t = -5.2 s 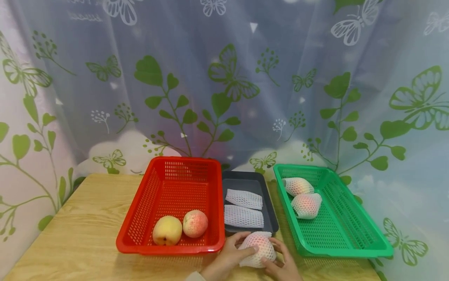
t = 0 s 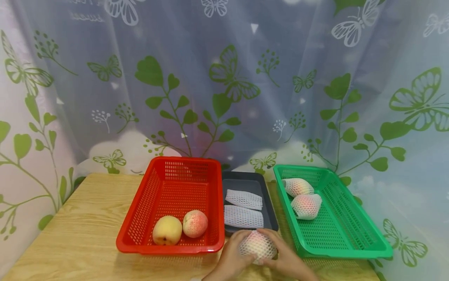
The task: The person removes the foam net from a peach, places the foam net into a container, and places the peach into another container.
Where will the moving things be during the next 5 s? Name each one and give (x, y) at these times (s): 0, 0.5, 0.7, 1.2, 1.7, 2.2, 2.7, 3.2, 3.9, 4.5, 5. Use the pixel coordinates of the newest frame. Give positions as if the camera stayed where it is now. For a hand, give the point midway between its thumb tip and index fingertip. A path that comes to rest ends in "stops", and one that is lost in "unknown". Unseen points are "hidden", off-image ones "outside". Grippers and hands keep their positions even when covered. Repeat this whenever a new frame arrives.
pale yellow-pink peach: (258, 247) (258, 247) (258, 246) (265, 238) (261, 227) (259, 221) (258, 223) (255, 225) (248, 228) (243, 231) (241, 230)
white foam net: (257, 247) (257, 247) (257, 246) (264, 238) (259, 227) (256, 221) (255, 223) (250, 225) (248, 227) (245, 230) (244, 230)
left hand: (253, 238) (254, 237) (254, 237) (257, 229) (240, 209) (234, 215) (234, 215) (234, 218) (238, 224) stops
right hand: (256, 240) (255, 240) (255, 240) (262, 232) (262, 221) (259, 215) (258, 218) stops

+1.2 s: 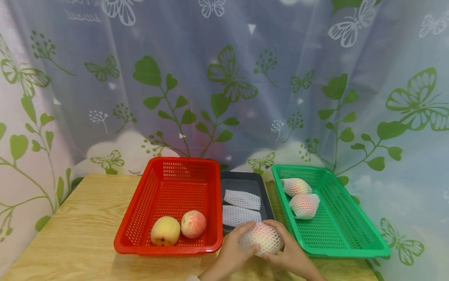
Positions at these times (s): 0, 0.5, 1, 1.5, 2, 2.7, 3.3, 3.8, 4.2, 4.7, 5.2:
pale yellow-pink peach: (263, 238) (259, 227) (258, 221) (256, 223) (253, 225) (246, 228) (241, 231) (239, 230) (235, 226) (226, 223) (206, 212)
white foam net: (262, 238) (257, 227) (254, 221) (253, 223) (248, 225) (246, 227) (243, 230) (242, 230) (244, 225) (247, 222) (253, 206)
left hand: (255, 229) (238, 209) (232, 215) (232, 215) (233, 219) (236, 224) (235, 228) (237, 227) (231, 221) (226, 216) (206, 206)
right hand: (260, 232) (260, 221) (258, 215) (256, 217) (254, 219) (252, 220) (253, 221) (254, 218) (256, 215) (257, 212) (264, 201)

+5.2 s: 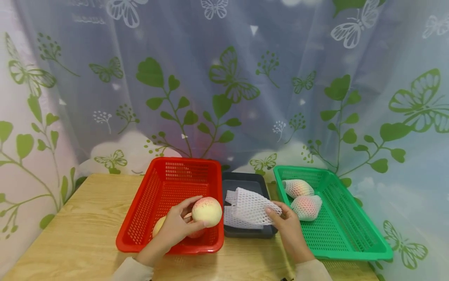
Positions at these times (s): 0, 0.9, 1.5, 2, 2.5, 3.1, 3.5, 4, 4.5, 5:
pale yellow-pink peach: (207, 212) (177, 198) (174, 204) (174, 211) stops
white foam net: (255, 207) (247, 202) (242, 210) (242, 211) (242, 210) (241, 202) (241, 208) (241, 207) stops
left hand: (207, 206) (179, 192) (177, 197) (178, 205) (178, 205) unknown
right hand: (265, 202) (256, 197) (250, 204) (250, 206) (250, 205) (255, 196) (251, 204) (250, 203) (251, 193) (272, 179)

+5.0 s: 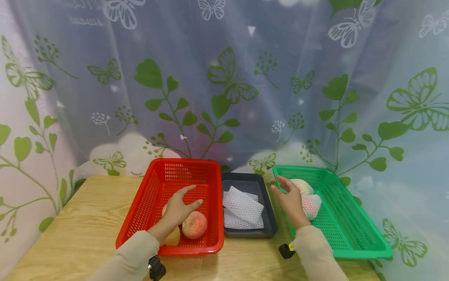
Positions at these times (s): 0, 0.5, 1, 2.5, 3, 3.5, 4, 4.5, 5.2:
pink peach: (309, 206) (309, 206) (309, 206) (302, 206) (301, 206) (302, 206) (303, 201) (303, 191) (294, 193)
white foam net: (311, 206) (311, 206) (311, 206) (303, 205) (302, 204) (303, 204) (305, 199) (305, 189) (297, 192)
left hand: (201, 191) (240, 202) (267, 215) (294, 231) (295, 233) (295, 233) (294, 231) (286, 225) (266, 209)
right hand: (272, 179) (302, 178) (312, 186) (302, 200) (298, 202) (299, 201) (300, 195) (301, 184) (294, 188)

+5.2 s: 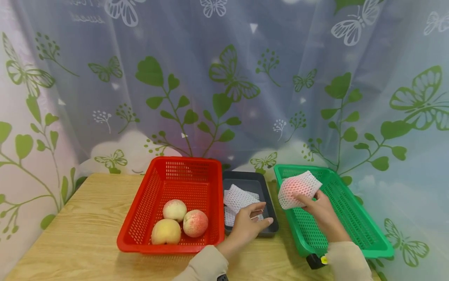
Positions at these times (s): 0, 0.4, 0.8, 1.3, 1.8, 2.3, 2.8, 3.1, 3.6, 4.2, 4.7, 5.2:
pink peach: (295, 192) (280, 204) (269, 219) (260, 237) (255, 247) stops
white foam net: (299, 190) (284, 203) (273, 217) (264, 236) (259, 245) stops
left hand: (267, 208) (261, 208) (260, 217) (257, 232) (253, 240) (253, 240) (253, 240) (254, 240) (255, 234) (245, 214) (225, 209) (228, 209)
right hand: (295, 187) (280, 198) (270, 212) (262, 230) (260, 236) (263, 237) (266, 234) (267, 231) (272, 223) (300, 208) (316, 214) (313, 211)

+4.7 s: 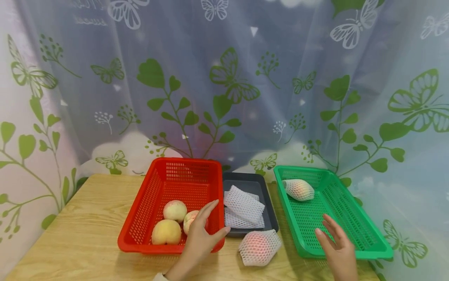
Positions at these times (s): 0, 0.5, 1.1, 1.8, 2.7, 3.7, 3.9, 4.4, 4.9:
pink peach: (258, 248) (258, 248) (258, 248) (259, 249) (260, 249) (263, 230) (264, 225) (264, 219) (260, 219)
white foam net: (260, 247) (260, 247) (260, 247) (261, 248) (261, 249) (263, 230) (265, 225) (264, 219) (260, 218)
left hand: (225, 209) (228, 210) (255, 225) (257, 241) (255, 242) (258, 224) (251, 217) (239, 212) (240, 216)
right hand: (316, 215) (313, 211) (281, 218) (261, 237) (261, 237) (265, 220) (268, 216) (268, 211) (264, 210)

